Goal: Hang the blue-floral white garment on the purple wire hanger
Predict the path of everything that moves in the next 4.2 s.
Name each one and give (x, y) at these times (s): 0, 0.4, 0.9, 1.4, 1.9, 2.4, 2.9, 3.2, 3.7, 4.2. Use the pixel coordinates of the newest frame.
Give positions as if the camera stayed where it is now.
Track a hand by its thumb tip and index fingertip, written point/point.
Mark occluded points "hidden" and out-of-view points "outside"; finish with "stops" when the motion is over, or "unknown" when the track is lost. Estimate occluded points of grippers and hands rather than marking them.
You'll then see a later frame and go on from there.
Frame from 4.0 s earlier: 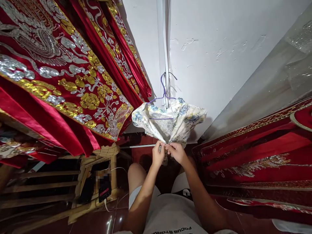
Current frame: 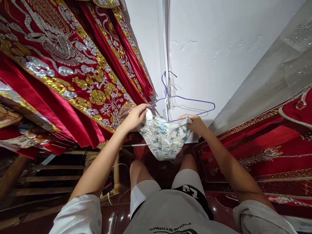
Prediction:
blue-floral white garment: (165, 136) (175, 132) (177, 129) (170, 128) (173, 141) (142, 163) (166, 124) (170, 122) (160, 126) (159, 127)
purple wire hanger: (169, 101) (167, 100) (165, 98) (163, 96) (151, 109) (159, 118) (170, 93) (169, 96) stops
left hand: (146, 111)/(151, 108) (146, 110)/(151, 109) (152, 103)/(153, 99) (159, 96)/(159, 99) (148, 101)/(150, 108) (157, 108)/(166, 114) (144, 118)/(143, 114) (155, 133)/(154, 133) (151, 135)/(153, 132) (148, 139)/(143, 137)
right hand: (185, 123)/(184, 119) (197, 117)/(212, 103) (202, 109)/(196, 116) (201, 112)/(191, 116) (183, 125)/(174, 128) (182, 116)/(180, 117) (196, 101)/(196, 105) (190, 121)/(191, 119) (162, 133)/(163, 137) (166, 136)/(167, 142)

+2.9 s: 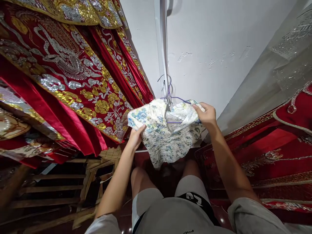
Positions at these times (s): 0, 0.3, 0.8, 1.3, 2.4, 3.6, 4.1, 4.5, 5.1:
blue-floral white garment: (167, 130) (170, 127) (161, 132) (160, 133) (170, 133) (179, 142) (172, 145) (168, 140) (175, 136)
purple wire hanger: (170, 100) (169, 104) (169, 104) (169, 104) (169, 104) (169, 104) (169, 104) (169, 104) (168, 107)
left hand: (145, 125)/(144, 120) (156, 139)/(155, 139) (153, 141)/(154, 138) (150, 145)/(144, 143) (170, 111)/(171, 111) (179, 135)/(180, 138) (168, 153)/(167, 152) (139, 136)/(139, 138) (143, 113)/(146, 112)
right hand: (195, 106)/(195, 110) (191, 126)/(191, 124) (164, 138)/(165, 143) (168, 142)/(168, 147) (171, 111)/(172, 115) (182, 130)/(169, 137) (173, 120)/(169, 115) (184, 125)/(181, 123) (196, 119)/(198, 118)

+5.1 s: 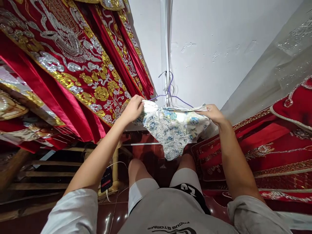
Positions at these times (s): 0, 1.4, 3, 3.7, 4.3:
blue-floral white garment: (173, 128) (141, 156) (167, 118) (168, 122) (162, 122)
purple wire hanger: (168, 98) (151, 107) (166, 97) stops
left hand: (143, 104)/(146, 104) (148, 85)/(149, 99) (164, 124)/(161, 123) (168, 135)/(168, 130) (166, 138)/(166, 134)
right hand: (195, 113)/(197, 112) (169, 108)/(166, 110) (164, 124)/(164, 128) (169, 128)/(170, 130) (170, 132)/(169, 138)

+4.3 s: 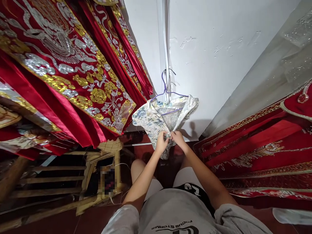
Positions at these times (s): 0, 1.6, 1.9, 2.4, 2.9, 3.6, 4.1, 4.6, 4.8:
blue-floral white garment: (163, 122) (163, 121) (176, 126) (171, 145) (164, 140) (170, 128) (173, 128) (174, 127) (174, 124)
right hand: (171, 132)/(171, 138) (168, 130)/(171, 134) (173, 137)/(177, 142) (171, 133)/(174, 130) (173, 115)/(173, 116) (195, 110)/(204, 99) (200, 107)/(202, 111) (201, 109)/(193, 113) (211, 99)/(206, 104)

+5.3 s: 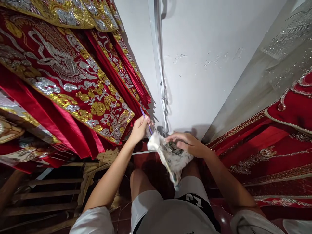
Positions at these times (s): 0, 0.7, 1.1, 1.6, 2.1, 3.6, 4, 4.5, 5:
blue-floral white garment: (171, 156) (163, 134) (164, 131) (160, 133) (165, 128) (169, 131) (175, 146) (168, 141) (162, 138)
purple wire hanger: (149, 127) (182, 100) (166, 104) (163, 104) stops
left hand: (149, 116)/(149, 124) (120, 116)/(144, 118) (151, 140)/(150, 139) (150, 144)/(151, 142) (167, 151)/(165, 148) (140, 132)/(141, 137) (168, 138)/(170, 141) (162, 153)/(160, 154) (142, 131)/(139, 133)
right hand: (175, 144)/(165, 141) (193, 106)/(194, 112) (184, 111)/(184, 105) (163, 138)/(163, 144) (165, 146)/(167, 153) (168, 144)/(170, 147) (175, 133)/(166, 140) (169, 121)/(166, 115) (178, 125)/(181, 128)

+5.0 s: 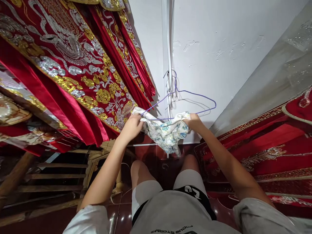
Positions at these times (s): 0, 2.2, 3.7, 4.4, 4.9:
blue-floral white garment: (165, 131) (139, 145) (167, 122) (168, 121) (168, 126)
purple wire hanger: (176, 97) (140, 106) (167, 95) stops
left hand: (145, 123)/(142, 124) (141, 88)/(136, 92) (158, 125)/(159, 124) (168, 142)/(168, 145) (168, 109)/(168, 109)
right hand: (182, 120)/(185, 122) (181, 144)/(178, 148) (171, 137)/(172, 146) (168, 104)/(169, 113) (168, 106)/(168, 115)

